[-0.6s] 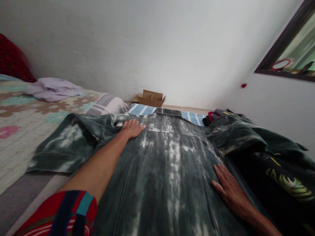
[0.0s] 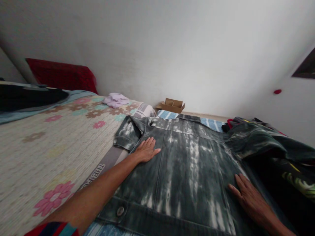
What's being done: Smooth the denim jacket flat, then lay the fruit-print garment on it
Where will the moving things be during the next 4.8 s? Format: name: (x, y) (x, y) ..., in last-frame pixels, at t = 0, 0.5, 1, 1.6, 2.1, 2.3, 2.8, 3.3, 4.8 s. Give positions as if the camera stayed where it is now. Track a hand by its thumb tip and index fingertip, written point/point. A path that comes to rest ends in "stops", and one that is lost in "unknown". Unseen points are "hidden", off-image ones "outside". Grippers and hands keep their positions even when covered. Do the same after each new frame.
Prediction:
left hand: (160, 148)/(156, 141) (146, 178)/(140, 159) (147, 180)/(138, 160) (143, 183)/(132, 163) (154, 157)/(151, 152) (155, 152)/(152, 146) (155, 147)/(150, 141) (164, 141)/(159, 135) (157, 151)/(150, 142)
right hand: (229, 187)/(229, 176) (141, 154)/(149, 144) (137, 157)/(146, 146) (136, 171)/(146, 155) (134, 182)/(142, 162) (129, 194)/(140, 166) (123, 216)/(135, 179) (123, 216)/(134, 178) (122, 215)/(133, 182)

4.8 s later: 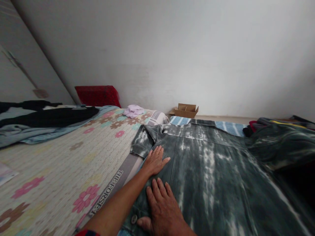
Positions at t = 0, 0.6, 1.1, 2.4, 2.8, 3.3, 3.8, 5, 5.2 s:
green tie-dye denim jacket: (203, 169) (204, 173) (205, 182) hidden (205, 176) stops
left hand: (169, 158)/(163, 149) (159, 168)/(156, 157) (164, 174)/(158, 162) unknown
right hand: (136, 221)/(147, 188) (135, 231)/(145, 191) outside/(144, 204) unknown

